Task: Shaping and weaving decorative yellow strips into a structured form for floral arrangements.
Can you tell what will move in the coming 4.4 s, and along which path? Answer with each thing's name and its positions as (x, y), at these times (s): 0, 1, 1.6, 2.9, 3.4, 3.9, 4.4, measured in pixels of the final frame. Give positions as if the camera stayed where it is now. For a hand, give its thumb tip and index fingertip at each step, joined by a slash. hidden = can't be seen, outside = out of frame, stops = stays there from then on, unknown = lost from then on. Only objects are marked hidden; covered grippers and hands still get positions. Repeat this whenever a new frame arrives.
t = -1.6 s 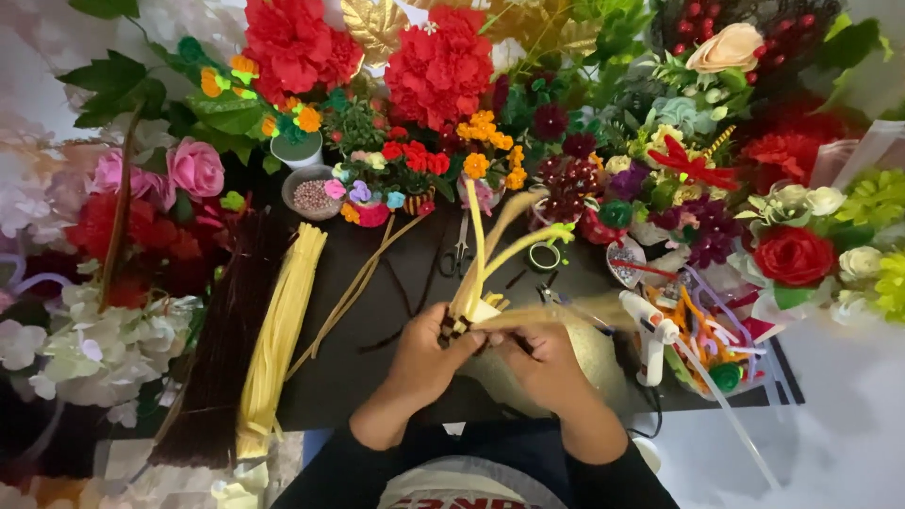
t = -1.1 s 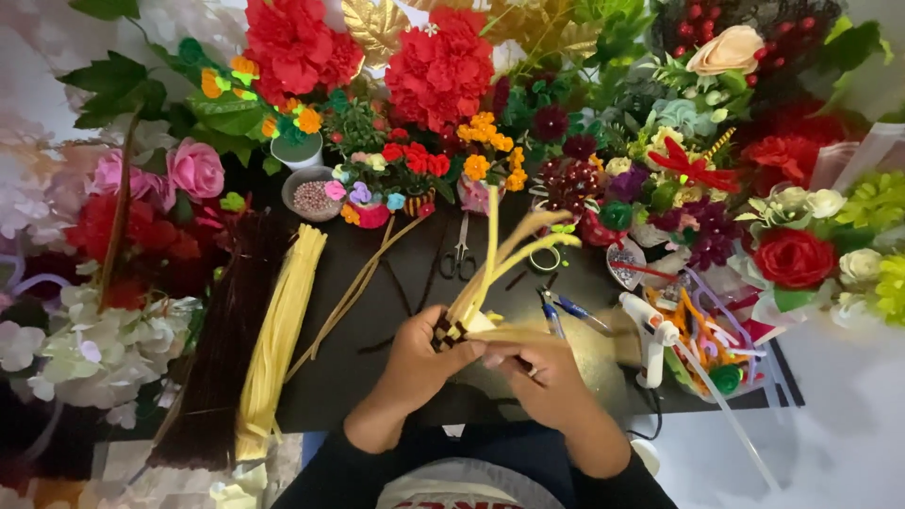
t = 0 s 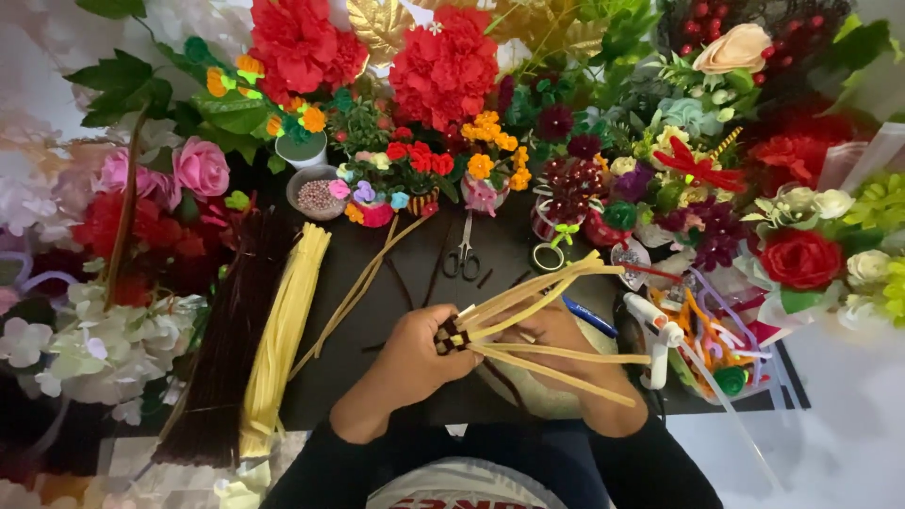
small cup woven with yellow and brown pipe cleaners: (457, 332) (469, 323) (477, 326) (471, 339) (464, 330) (432, 299) (419, 294)
blue-handled cutting pliers: (571, 307) (571, 307) (571, 307) (571, 307) (571, 307) (559, 311) (552, 313)
dark brown pipe cleaner: (502, 380) (515, 383) (503, 383) (506, 349) (521, 381) (499, 298) (514, 292)
left hand: (474, 354)/(463, 350) (489, 340)/(478, 327) (476, 325)/(488, 332) (464, 329)/(474, 335) (480, 320)/(476, 322) (452, 306)/(443, 306) (430, 284)/(417, 293)
right hand: (501, 334)/(476, 326) (488, 326)/(493, 329) (478, 306)/(481, 318) (486, 336)/(483, 333) (487, 330)/(478, 323) (538, 301)/(528, 283) (548, 330)/(568, 310)

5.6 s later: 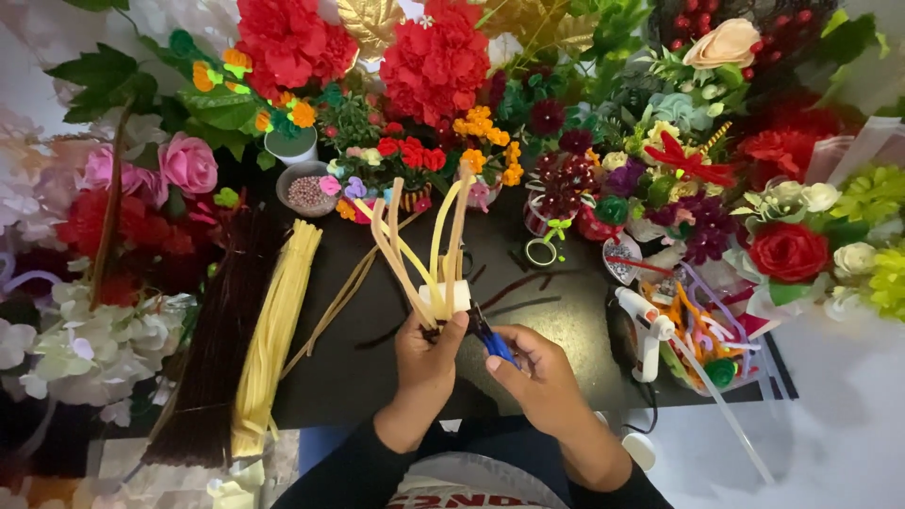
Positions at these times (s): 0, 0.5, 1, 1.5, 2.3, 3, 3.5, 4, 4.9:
small cup woven with yellow and brown pipe cleaners: (443, 305) (442, 304) (441, 304) (464, 312) (468, 319) (470, 332) (482, 324) (477, 324) (467, 324)
blue-handled cutting pliers: (486, 332) (501, 335) (540, 289) stops
left hand: (462, 316)/(454, 295) (462, 311)/(455, 294) (461, 312)/(450, 298) (480, 336)/(481, 301) (471, 331)/(467, 309) (485, 344)/(470, 341) (472, 328)/(463, 312) (479, 328)/(482, 319) (470, 352)/(476, 258)
right hand: (488, 358)/(484, 344) (492, 346)/(492, 333) (486, 316)/(484, 308) (498, 318)/(494, 316) (508, 325)/(507, 314) (486, 340)/(485, 339) (502, 333)/(502, 330) (498, 338)/(497, 343) (498, 326)/(491, 327)

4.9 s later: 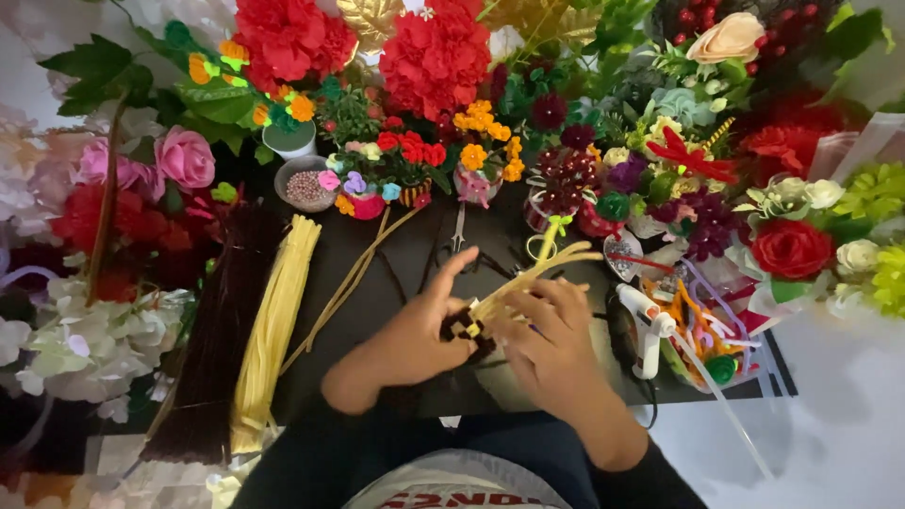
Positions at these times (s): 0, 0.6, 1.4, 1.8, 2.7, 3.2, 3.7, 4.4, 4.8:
small cup woven with yellow and brown pipe cleaners: (468, 324) (468, 270) (441, 280) (437, 283) (442, 284) (441, 283) (441, 285) (448, 289) (446, 293)
left hand: (471, 352)/(477, 257) (465, 300)/(410, 252) (452, 307)/(428, 253) (445, 300)/(428, 260) (446, 315)/(432, 258) (453, 305)/(433, 256) (448, 298)/(425, 262) (455, 313)/(435, 263) (460, 309)/(440, 265)
right hand: (499, 326)/(492, 327) (497, 279)/(496, 276) (462, 298)/(460, 297) (452, 307)/(453, 313) (459, 297)/(461, 292) (460, 297)/(459, 295) (470, 294)/(466, 278) (474, 306)/(477, 308) (478, 311)/(477, 312)

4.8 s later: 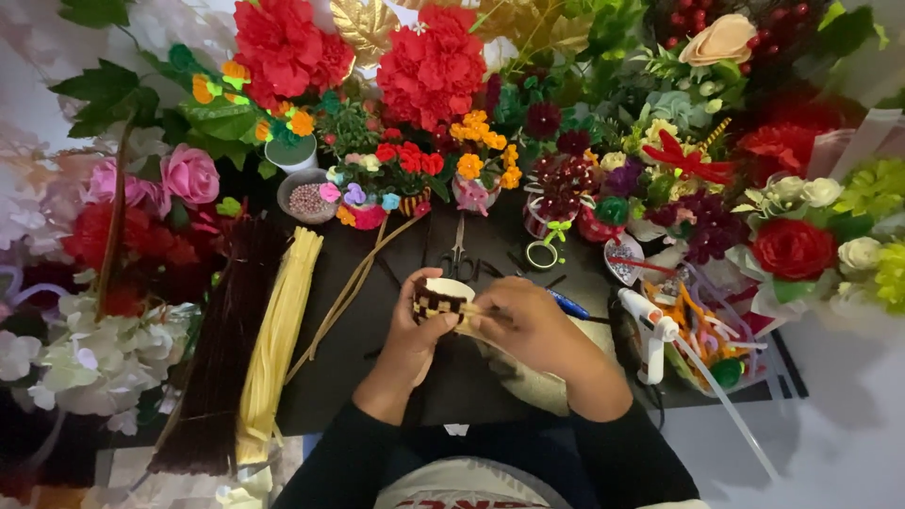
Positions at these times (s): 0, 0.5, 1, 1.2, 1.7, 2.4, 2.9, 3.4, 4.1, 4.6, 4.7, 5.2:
small cup woven with yellow and brown pipe cleaners: (444, 301) (455, 297) (412, 294) (415, 296) (439, 306) (462, 326) (469, 331) (464, 319) (461, 322) (455, 317) (464, 323) (464, 321)
dark brown pipe cleaner: hidden hidden (496, 272) (496, 272) (495, 269) (502, 300) (521, 323) (518, 373) (513, 395) (488, 370) (490, 382) (492, 391)
left hand: (459, 317)/(439, 274) (466, 316)/(450, 270) (410, 290)/(409, 269) (402, 288)/(400, 275) (444, 310)/(430, 287) (463, 330)/(455, 308) (474, 343)/(468, 316) (472, 342)/(467, 310) (479, 344)/(457, 297) (467, 330)/(436, 279) (483, 347)/(450, 288) (474, 332)/(454, 281)
right hand: (476, 318)/(475, 319) (491, 303)/(490, 306) (592, 265)/(585, 254) (553, 300)/(549, 293) (500, 270)/(502, 273) (508, 309)/(494, 297) (499, 327)/(484, 316) (505, 328)/(491, 327) (501, 342)/(494, 347) (500, 397)/(512, 402) (509, 351)/(497, 341) (483, 316)/(469, 318)

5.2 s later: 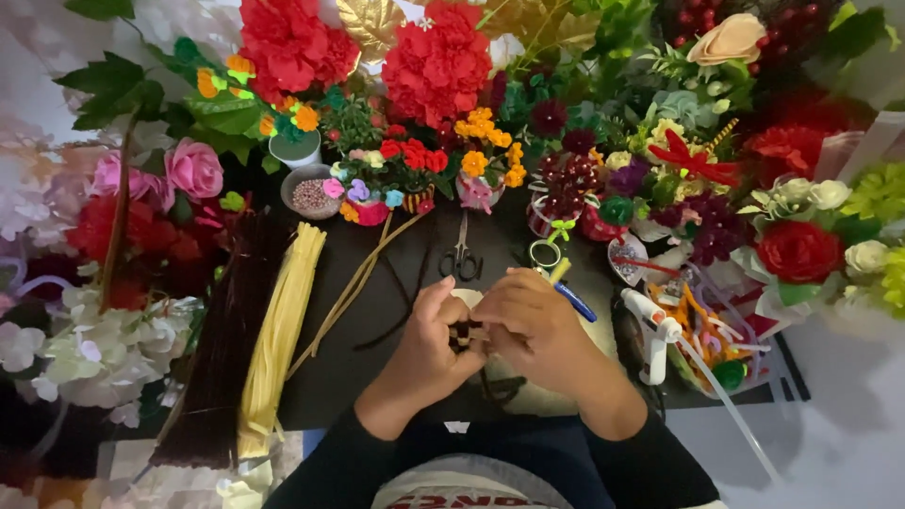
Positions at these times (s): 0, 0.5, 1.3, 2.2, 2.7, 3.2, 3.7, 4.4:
small cup woven with yellow and brown pipe cleaners: (465, 321) (468, 322) (454, 297) (475, 326) (471, 329) (463, 321) (433, 299) (420, 290)
blue-handled cutting pliers: (566, 293) (566, 293) (566, 293) (566, 293) (566, 293) (566, 293) (566, 293) (509, 332)
dark brown pipe cleaner: (493, 392) (493, 394) hidden (511, 373) (510, 369) (512, 341) (499, 300) (478, 277)
left hand: (475, 332)/(456, 280) (472, 334)/(459, 283) (460, 291)/(458, 278) (483, 335)/(467, 302) (487, 333)/(474, 291) (478, 329)/(465, 314) (448, 299)/(429, 279) (439, 294)/(417, 280)
right hand: (484, 316)/(471, 318) (481, 316)/(475, 317) (511, 322)/(494, 299) (498, 325)/(490, 321) (499, 323)/(487, 323) (502, 329)/(487, 325) (559, 310)/(550, 298) (517, 351)/(502, 323)

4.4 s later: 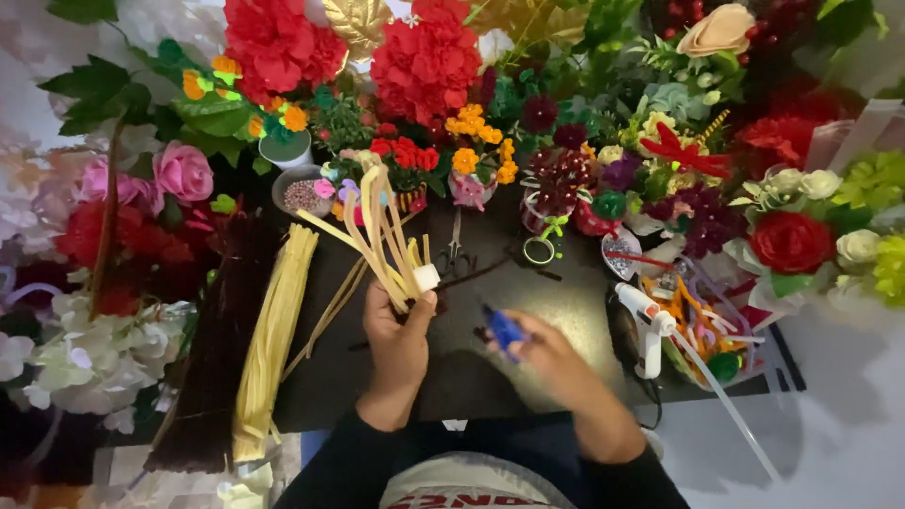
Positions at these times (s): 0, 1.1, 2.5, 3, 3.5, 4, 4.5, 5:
small cup woven with yellow and brown pipe cleaners: (416, 288) (429, 297) (462, 311) (483, 310) (489, 334) (475, 324) (478, 319) (480, 317)
blue-handled cutting pliers: (501, 328) (479, 327) (529, 344) (529, 344) (529, 344) (529, 344) (529, 344) hidden
dark brown pipe cleaner: (474, 274) (565, 283) (565, 283) (565, 283) (565, 283) hidden hidden hidden
left hand: (435, 292)/(412, 279) (446, 306)/(431, 295) (478, 328)/(461, 317) (472, 314)/(464, 296) (488, 332)/(487, 303) (483, 321)/(478, 286) (475, 319)/(473, 289) (479, 326)/(460, 291)
right hand: (514, 349)/(499, 321) (486, 350)/(473, 330) (484, 322)/(484, 328) (503, 307)/(504, 301) (504, 339)/(493, 319) (502, 315)/(495, 310) (501, 311)/(503, 295) (519, 299)/(509, 306)

